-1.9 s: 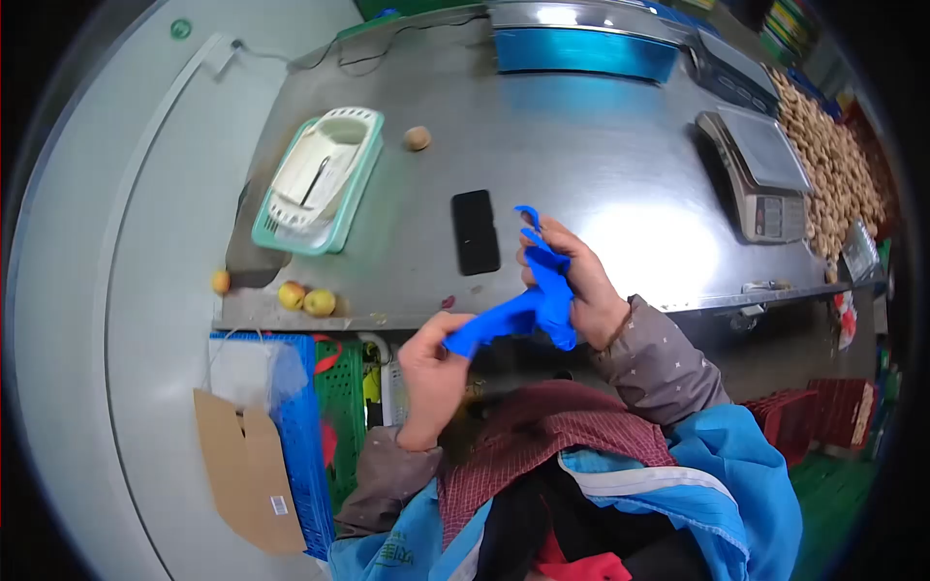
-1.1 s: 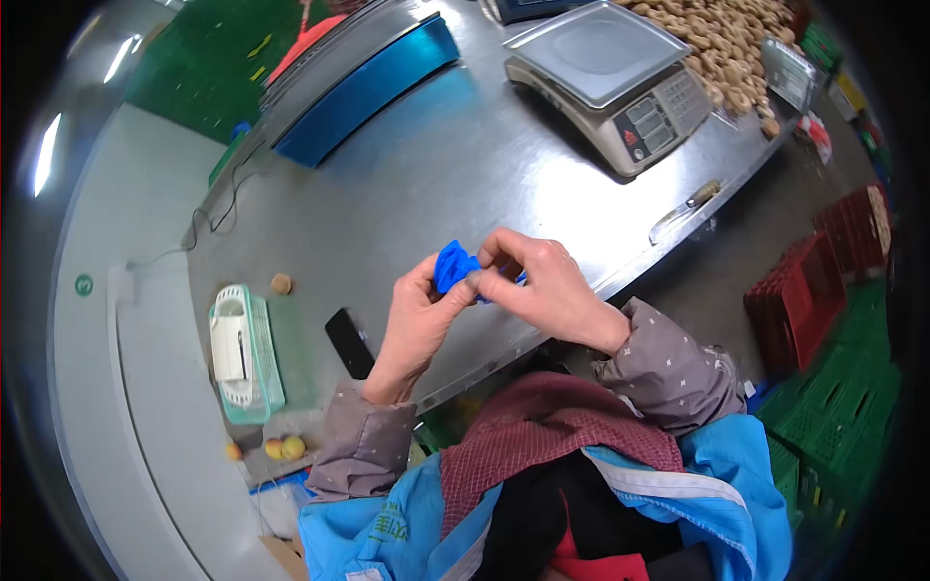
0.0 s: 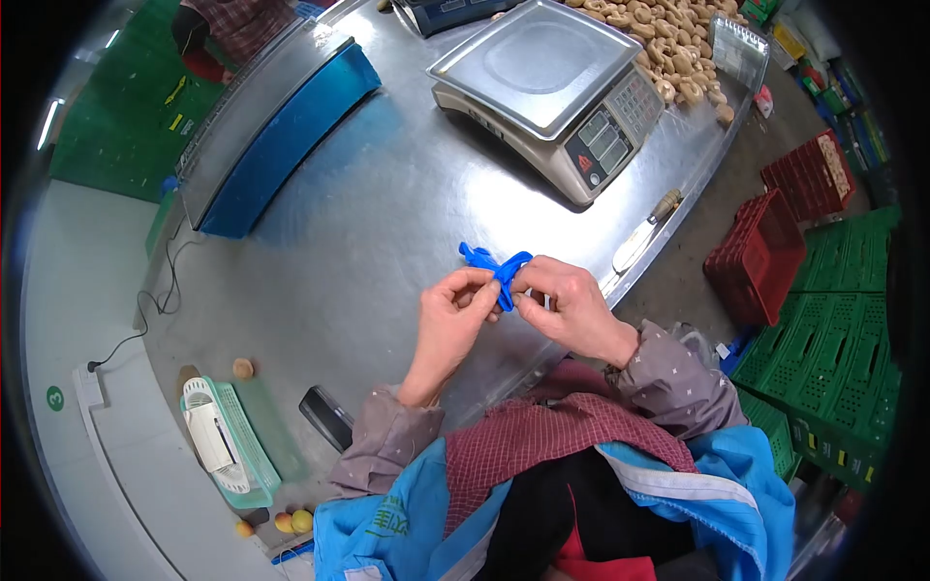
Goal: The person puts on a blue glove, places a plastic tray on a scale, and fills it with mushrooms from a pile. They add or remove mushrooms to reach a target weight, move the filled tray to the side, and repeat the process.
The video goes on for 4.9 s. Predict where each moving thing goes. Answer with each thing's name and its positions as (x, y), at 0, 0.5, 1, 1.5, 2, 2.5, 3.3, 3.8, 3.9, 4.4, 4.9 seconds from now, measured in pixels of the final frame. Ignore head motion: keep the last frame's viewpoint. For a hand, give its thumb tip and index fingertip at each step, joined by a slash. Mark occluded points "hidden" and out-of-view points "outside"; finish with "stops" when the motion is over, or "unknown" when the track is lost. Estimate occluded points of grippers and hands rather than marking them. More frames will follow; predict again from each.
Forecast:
left hand: (498, 286)/(498, 277) (528, 281)/(531, 282) (572, 319)/(569, 319) (577, 310)/(575, 304) (579, 299)/(569, 319) (614, 298)/(601, 309) (627, 315)/(609, 328) (584, 286)/(569, 253) (549, 231)/(523, 205) (562, 261)/(558, 264) (629, 348)/(625, 306)
right hand: (523, 301)/(522, 295) (557, 293)/(550, 279) (568, 269)/(559, 270) (576, 284)/(574, 283) (589, 310)/(587, 305) (579, 265)/(564, 250) (554, 218)/(534, 210) (607, 203)/(582, 175) (622, 214)/(583, 192) (642, 245)/(604, 240) (714, 232)/(616, 186)

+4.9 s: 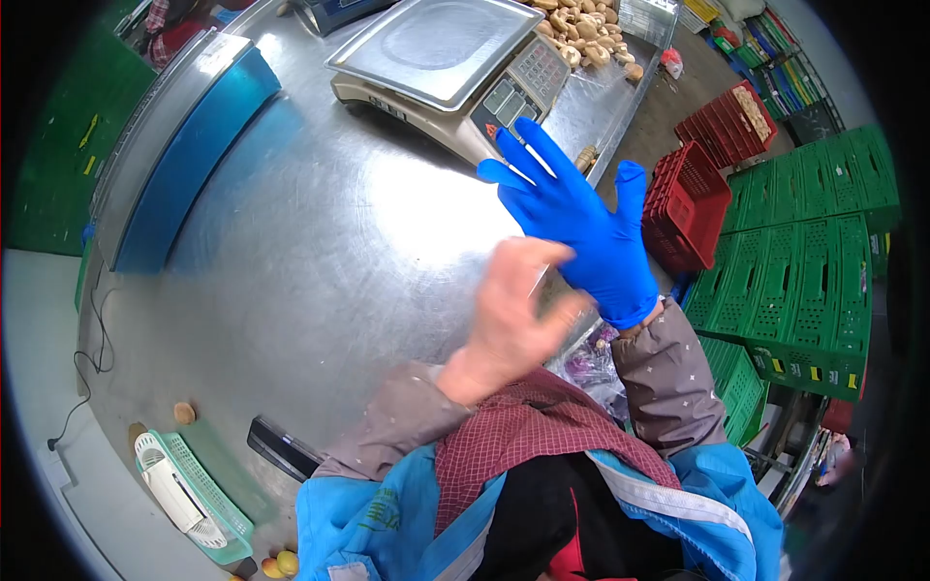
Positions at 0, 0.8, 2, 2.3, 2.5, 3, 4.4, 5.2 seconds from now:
left hand: (576, 300)/(562, 254) (732, 262)/(724, 258) (633, 46)/(630, 45) (629, 17)/(623, 17) (617, 8)/(605, 4) (632, 13)/(636, 10) (574, 65)/(569, 66) (597, 62)/(576, 54)
right hand: (644, 159)/(530, 132) (715, 146)/(690, 120) (583, 45)/(573, 9) (561, 20)/outside (543, 17)/outside (548, 16)/outside (616, 26)/(614, 8) (601, 5)/outside

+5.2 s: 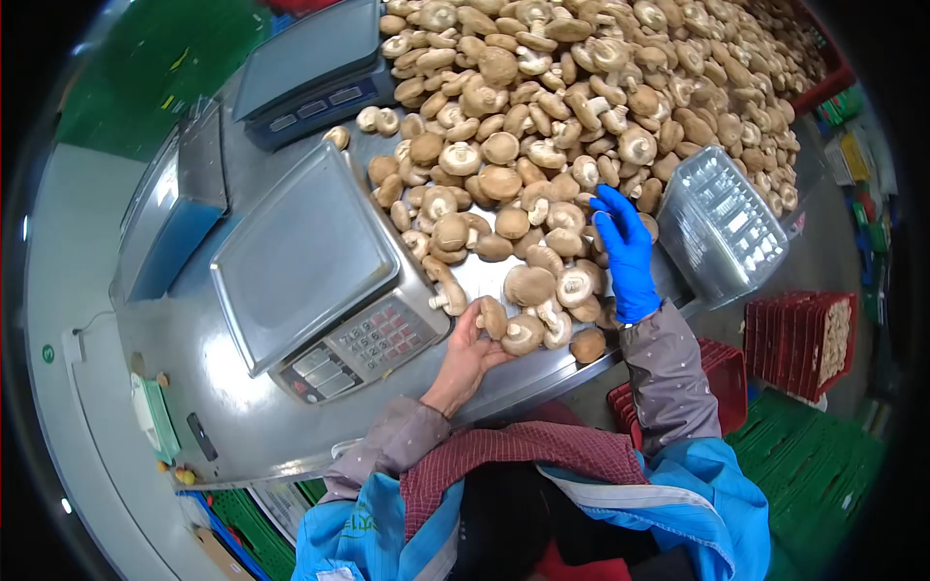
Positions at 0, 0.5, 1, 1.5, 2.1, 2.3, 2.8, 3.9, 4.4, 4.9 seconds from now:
clear plastic mushroom tray: (538, 302) (448, 324) (277, 284) (273, 298) stops
brown shiitake mushroom: hidden (544, 225) (293, 237) (286, 237) (225, 254) hidden hidden hidden hidden hidden
brown shiitake mushroom: hidden hidden hidden hidden (213, 269) (213, 269) (248, 234) hidden hidden hidden
brown shiitake mushroom: hidden hidden hidden hidden hidden hidden hidden (477, 245) (363, 261) (253, 283)
left hand: (495, 337)/(489, 300) (403, 366)/(388, 320) (257, 334)/(244, 298) (233, 308)/(215, 283) (242, 309)/(230, 281) (227, 314)/(227, 280) (205, 326)/(210, 299) (209, 391)/(211, 368) (275, 327)/(247, 301) (219, 331)/(197, 306)
right hand: (598, 218)/(602, 190) (547, 198)/(531, 165) (299, 264)/(274, 221) (286, 263)/(282, 237) (229, 276)/(210, 237) (241, 318)/(213, 285) (251, 245)/(251, 221) (478, 253)/(481, 216) (281, 314)/(259, 281) (254, 274)/(253, 220)

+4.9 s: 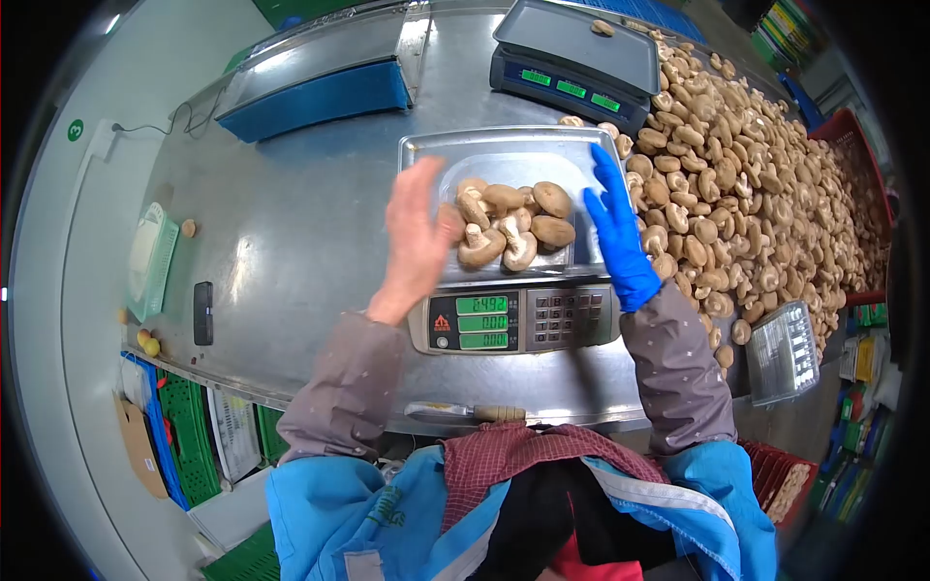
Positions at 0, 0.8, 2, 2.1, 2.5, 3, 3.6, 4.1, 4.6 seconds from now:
clear plastic mushroom tray: (506, 222) (443, 197) (337, 154) stops
clear plastic mushroom tray: hidden hidden hidden hidden hidden hidden hidden (806, 343) (628, 401)
brown shiitake mushroom: (552, 199) (498, 163) hidden hidden hidden hidden hidden hidden hidden
left hand: (465, 213)/(442, 168) (386, 243)/(378, 208) (305, 202)/(303, 201) (296, 199)/(292, 195) (331, 177)/(331, 165) (537, 252)/(541, 235) (599, 331)/(605, 321) (598, 361)/(606, 350) (590, 394)/(593, 373)
right hand: (584, 195)/(598, 152) (540, 183)/(536, 157) (731, 337)/(727, 340) (763, 359)/(765, 366) (789, 380)/(795, 383) (791, 377)/(795, 379) (790, 379)/(792, 377) (810, 366)/(812, 366) (692, 420)/(729, 382)

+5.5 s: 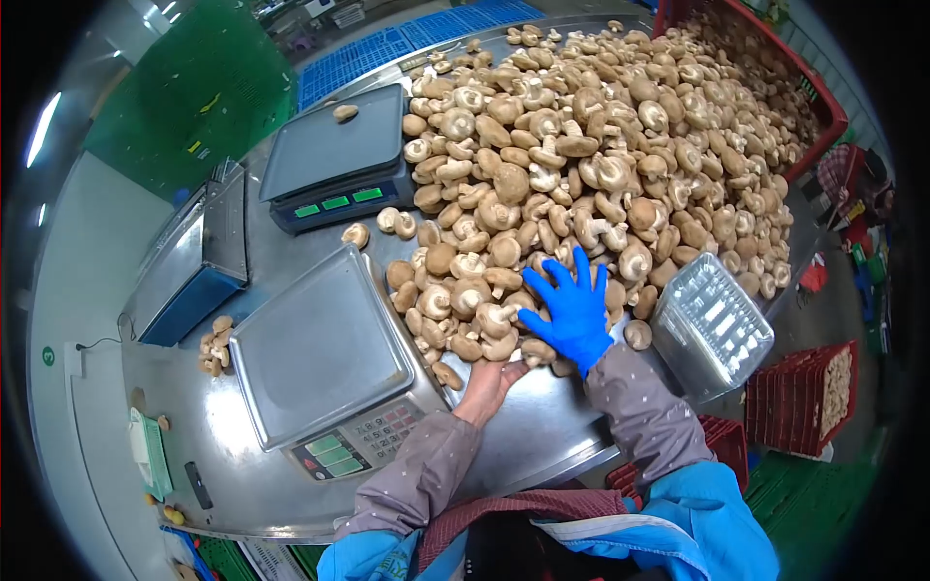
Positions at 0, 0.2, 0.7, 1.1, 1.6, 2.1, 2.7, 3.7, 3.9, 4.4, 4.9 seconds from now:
clear plastic mushroom tray: (497, 346) (501, 356) (477, 393) (346, 399) (305, 377) (293, 375) stops
brown shiitake mushroom: hidden hidden hidden hidden (320, 338) (289, 361) stops
left hand: (509, 346)/(511, 333) (507, 386)/(509, 363) (455, 422)/(462, 402) (320, 414)/(328, 393) (273, 433)/(256, 400) (265, 422)/(253, 404) (259, 407)/(246, 390) (277, 409)/(271, 401) (281, 407)/(274, 400) (281, 383)/(263, 360) (230, 399)/(222, 376)
right hand: (524, 319)/(532, 278) (532, 365)/(536, 333) (632, 287)/(605, 275) (299, 423)/(267, 386) (293, 348)/(299, 315) (290, 378)/(277, 347) (316, 415)/(296, 406) (282, 387)/(269, 375) (276, 390)/(259, 377) (283, 389)/(272, 349) (331, 322)/(334, 284)

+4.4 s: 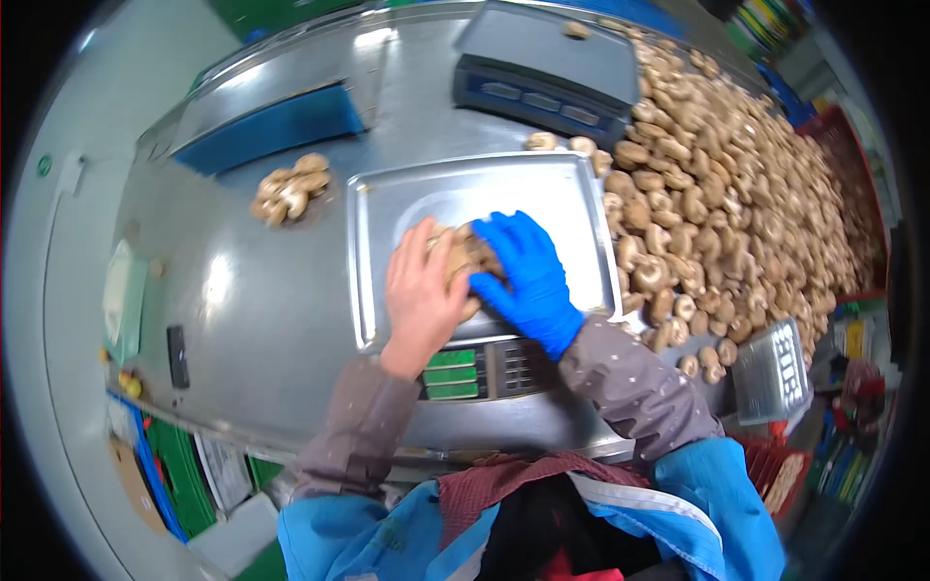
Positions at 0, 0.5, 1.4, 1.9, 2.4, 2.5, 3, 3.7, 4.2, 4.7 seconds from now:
brown shiitake mushroom: (505, 241) (505, 241) (505, 241) (505, 241) (505, 241) (505, 241) (505, 241) (505, 241) (505, 241) (489, 226)
brown shiitake mushroom: hidden hidden hidden hidden (663, 293) (645, 287) (505, 299) (505, 299) (505, 299) (484, 292)
left hand: (461, 266)/(446, 227) (396, 264)/(374, 224) (329, 321)/(335, 299) (355, 304)/(365, 287) (367, 298)/(376, 281) (381, 293)/(383, 272) (489, 308)/(461, 221) (392, 262)/(361, 221) (388, 300)/(365, 264) (405, 307)/(399, 268)
right hand: (472, 275)/(485, 219) (607, 227)/(617, 191) (652, 293)/(658, 262) (649, 320)/(653, 289) (669, 292)/(666, 276) (657, 283)/(652, 266) (517, 302)/(519, 226) (576, 232)/(586, 184) (582, 230)/(575, 201) (533, 220)/(532, 201)

